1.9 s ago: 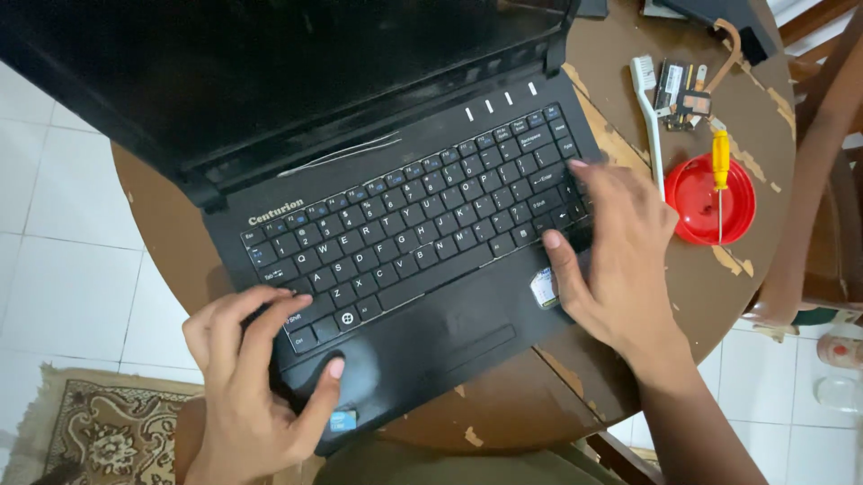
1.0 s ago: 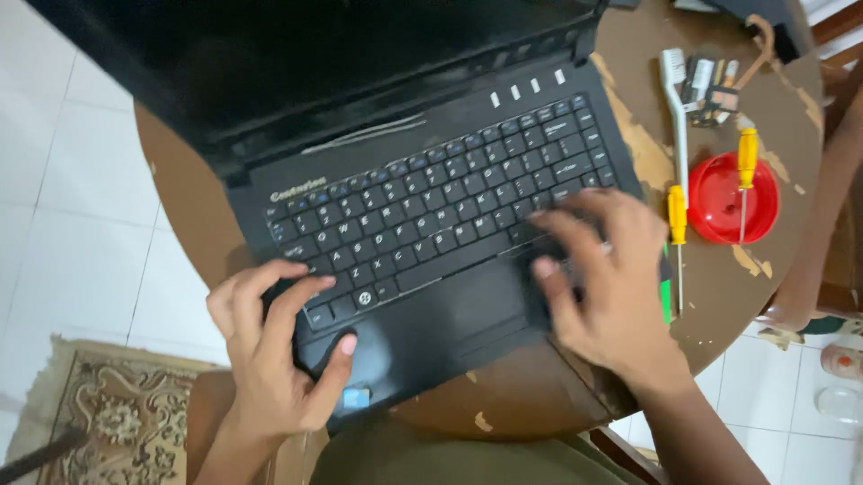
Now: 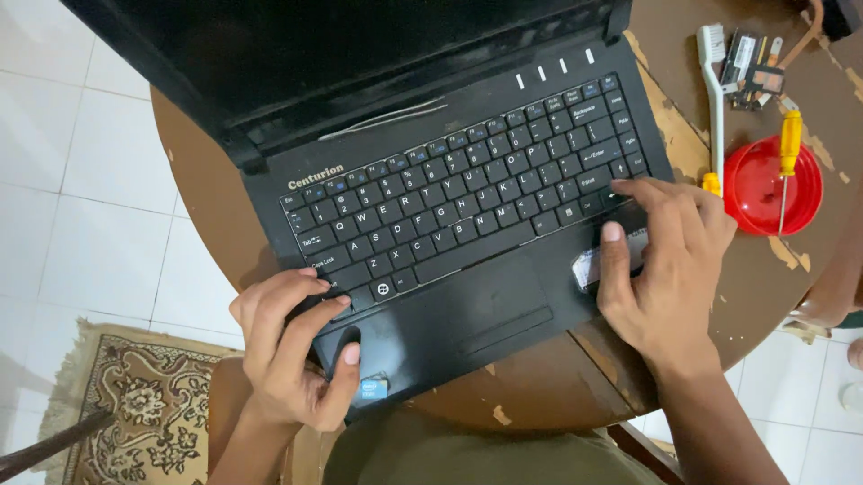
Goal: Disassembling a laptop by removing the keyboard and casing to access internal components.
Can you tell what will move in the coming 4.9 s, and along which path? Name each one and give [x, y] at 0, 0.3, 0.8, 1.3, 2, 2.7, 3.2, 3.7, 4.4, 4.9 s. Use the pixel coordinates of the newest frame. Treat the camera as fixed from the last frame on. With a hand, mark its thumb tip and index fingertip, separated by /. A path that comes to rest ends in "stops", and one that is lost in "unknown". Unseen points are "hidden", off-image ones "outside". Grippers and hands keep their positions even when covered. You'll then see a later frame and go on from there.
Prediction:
left hand: [350, 347]/[344, 304] [344, 346]/[342, 309] [345, 347]/[336, 302] [366, 350]/[372, 293] [430, 348]/[394, 294] [438, 312]/[392, 270] [434, 304]/[387, 266] [399, 241]/[387, 268] [362, 240]/[367, 233] [358, 225]/[365, 206]
right hand: [611, 222]/[619, 190] [568, 259]/[561, 227] [535, 296]/[528, 243] [544, 277]/[539, 226] [441, 360]/[428, 262] [438, 278]/[428, 246] [446, 288]/[436, 239] [445, 288]/[431, 242] [436, 284]/[418, 227] [431, 262]/[400, 198]

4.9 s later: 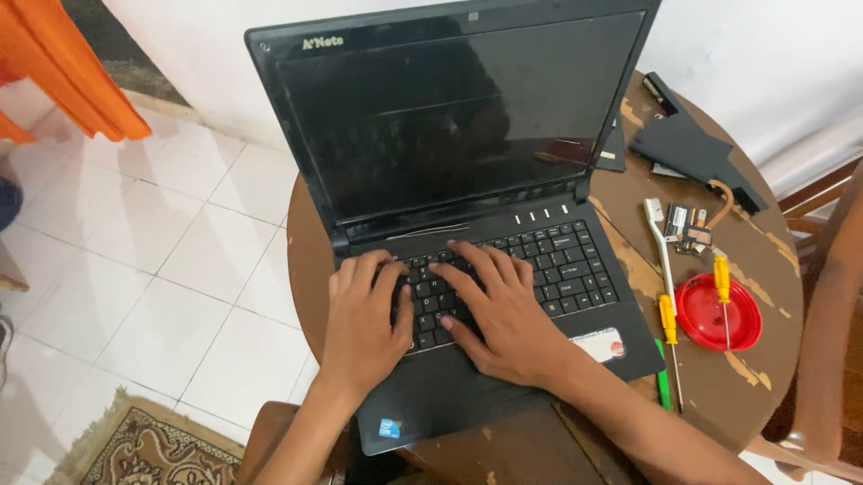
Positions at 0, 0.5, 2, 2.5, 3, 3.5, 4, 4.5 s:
left hand: [402, 286]/[409, 275] [371, 288]/[385, 264] [439, 309]/[432, 271] [437, 309]/[424, 274] [442, 312]/[425, 269] [453, 318]/[432, 266] [455, 318]/[436, 270] [459, 334]/[461, 286]
right hand: [446, 315]/[431, 270] [444, 315]/[431, 272] [462, 319]/[461, 296] [496, 300]/[489, 281] [452, 310]/[446, 262] [497, 316]/[484, 293] [486, 328]/[476, 303] [482, 349]/[473, 317]

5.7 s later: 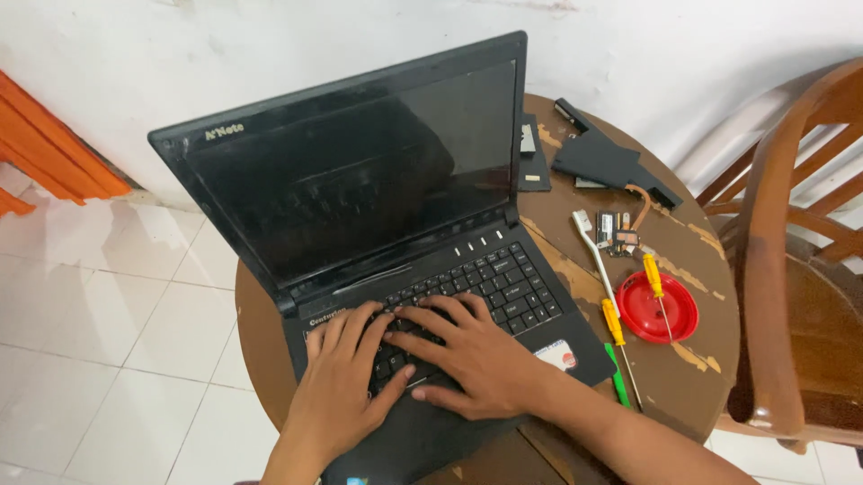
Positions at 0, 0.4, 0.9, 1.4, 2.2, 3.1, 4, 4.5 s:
left hand: [409, 366]/[392, 315] [408, 364]/[388, 314] [412, 371]/[386, 314] [416, 361]/[391, 317] [408, 349]/[384, 326] [408, 358]/[391, 326] [420, 373]/[399, 315] [422, 377]/[397, 305]
right hand: [412, 393]/[385, 337] [430, 352]/[418, 287] [425, 366]/[407, 288] [426, 371]/[402, 310] [417, 373]/[404, 316] [435, 359]/[424, 284] [429, 367]/[415, 300] [483, 291]/[488, 243]

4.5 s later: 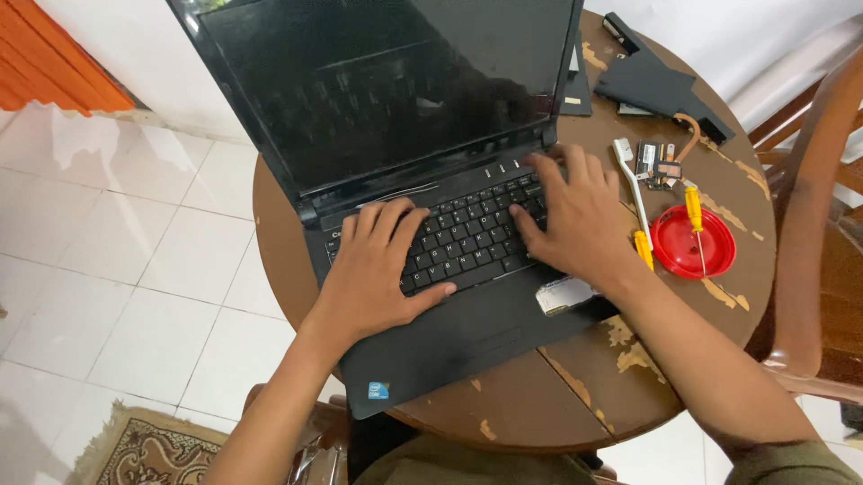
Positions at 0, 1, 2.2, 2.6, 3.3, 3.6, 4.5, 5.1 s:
left hand: [450, 288]/[428, 215] [451, 274]/[425, 186] [420, 244]/[419, 222] [422, 243]/[420, 224] [413, 227]/[408, 201] [409, 199]/[409, 186] [411, 238]/[427, 223] [459, 245]/[455, 221]
right hand: [516, 210]/[527, 158] [465, 273]/[452, 253] [463, 323]/[428, 270] [467, 327]/[440, 290] [464, 302]/[446, 276] [465, 304]/[457, 288] [554, 205]/[544, 199] [544, 187]/[524, 172]

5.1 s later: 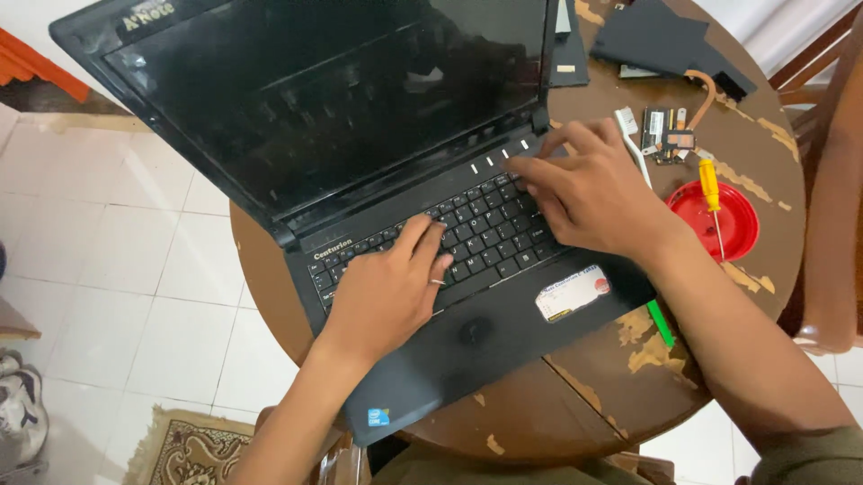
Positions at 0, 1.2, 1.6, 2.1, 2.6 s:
metal tweezers: hidden hidden [364, 217] [493, 235] [597, 156]
left hand: [443, 263]/[438, 234] [412, 221]/[403, 217] [371, 267]/[369, 205] [471, 275]/[487, 206] [280, 210]/[218, 188]
right hand: [532, 185]/[509, 170] [430, 320]/[406, 282] [429, 304]/[404, 292] [511, 216]/[504, 217] [623, 169]/[623, 165]

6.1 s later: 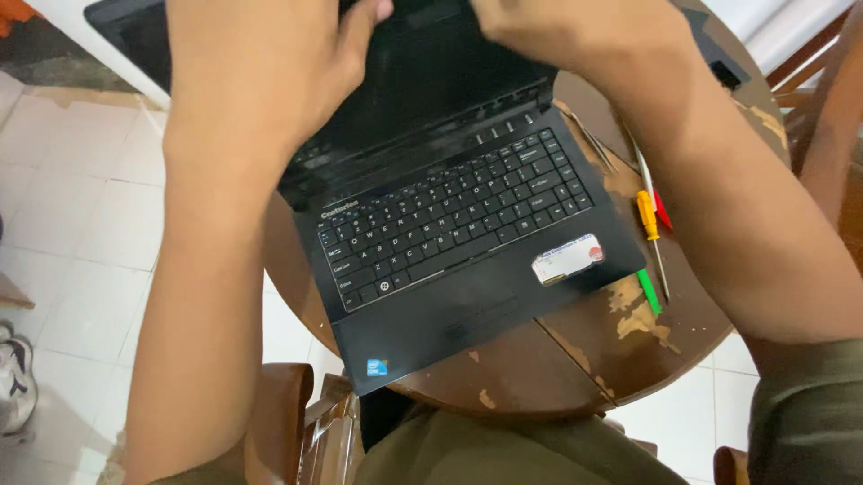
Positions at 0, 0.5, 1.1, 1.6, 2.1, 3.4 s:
black laptop: hidden [436, 155] [424, 160] [428, 160] [434, 162] [406, 72]

